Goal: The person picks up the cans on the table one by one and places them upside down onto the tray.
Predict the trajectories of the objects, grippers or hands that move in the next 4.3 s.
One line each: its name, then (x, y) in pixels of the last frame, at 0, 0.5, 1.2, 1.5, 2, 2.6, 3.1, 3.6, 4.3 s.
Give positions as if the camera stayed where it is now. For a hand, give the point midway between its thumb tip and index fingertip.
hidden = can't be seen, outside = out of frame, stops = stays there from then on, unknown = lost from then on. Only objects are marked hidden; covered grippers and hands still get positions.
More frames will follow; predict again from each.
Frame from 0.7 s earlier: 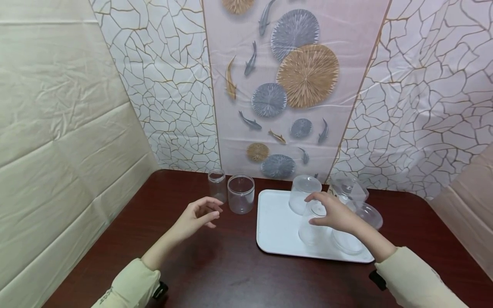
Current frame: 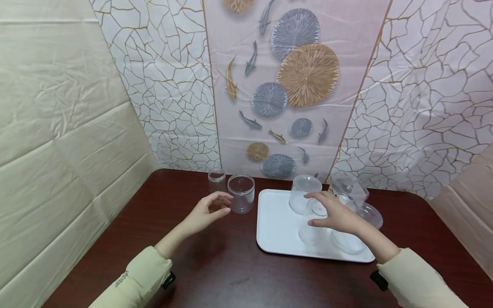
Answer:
left hand: (237, 204) (242, 198) (251, 186) (255, 181) (260, 175) (261, 182) (257, 184) (257, 184) (257, 177)
right hand: (309, 209) (309, 199) (309, 191) (304, 195) (294, 202) (287, 213) (284, 217) (284, 217) (284, 213)

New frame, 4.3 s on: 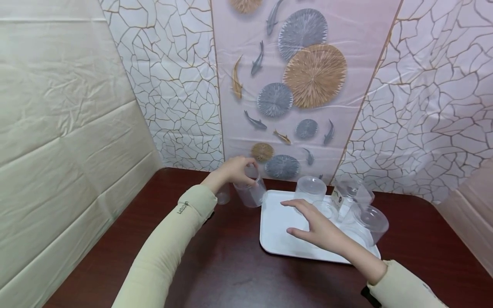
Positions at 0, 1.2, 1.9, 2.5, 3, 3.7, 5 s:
wide clear plastic can: (250, 187) (269, 167) (281, 168) (279, 175) (278, 180) (276, 191) (280, 186)
left hand: (262, 177) (258, 154) (265, 156) (264, 163) (263, 168) (261, 183) (244, 211)
right hand: (288, 215) (305, 179) (307, 169) (305, 168) (303, 173) (299, 179) (288, 175)

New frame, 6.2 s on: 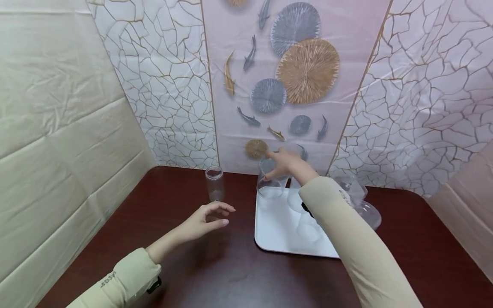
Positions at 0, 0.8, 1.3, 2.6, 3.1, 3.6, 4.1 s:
wide clear plastic can: (273, 177) (272, 184) (272, 186) (271, 191) stops
left hand: (236, 215) (240, 218) (240, 218) (243, 222) (244, 212) (238, 196) (232, 183)
right hand: (270, 166) (269, 175) (269, 176) (268, 184) (265, 178) (259, 176) (261, 181)

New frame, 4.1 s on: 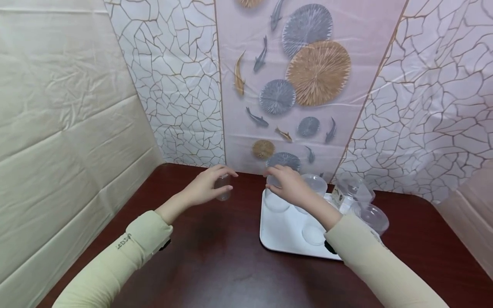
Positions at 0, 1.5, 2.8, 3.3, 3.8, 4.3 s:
left hand: (240, 182) (239, 159) (235, 174) (232, 175) (225, 178) (226, 179)
right hand: (269, 181) (294, 200) (281, 204) stops

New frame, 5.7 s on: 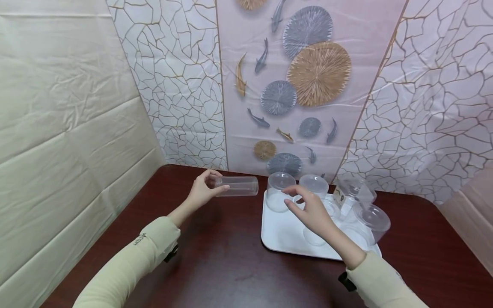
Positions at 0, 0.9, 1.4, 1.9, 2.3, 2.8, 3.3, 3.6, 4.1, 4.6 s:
slim clear plastic can: (234, 186) (262, 184) (269, 185) (269, 187) (272, 186) (274, 190) (275, 194) (278, 197) (281, 199) (283, 201)
left hand: (230, 182) (251, 179) (258, 180) (258, 184) (255, 183) (252, 191) (250, 193) (249, 194) (246, 197) (244, 199)
right hand: (288, 195) (294, 179) (295, 177) (292, 181) (294, 178) (296, 178) (294, 179) (293, 181) (289, 185) (286, 188)

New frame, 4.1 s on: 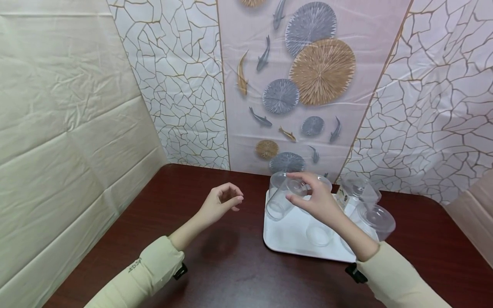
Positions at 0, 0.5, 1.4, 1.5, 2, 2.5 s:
slim clear plastic can: (283, 199) (285, 202) (283, 217) stops
right hand: (291, 185) (288, 188) (283, 203) stops

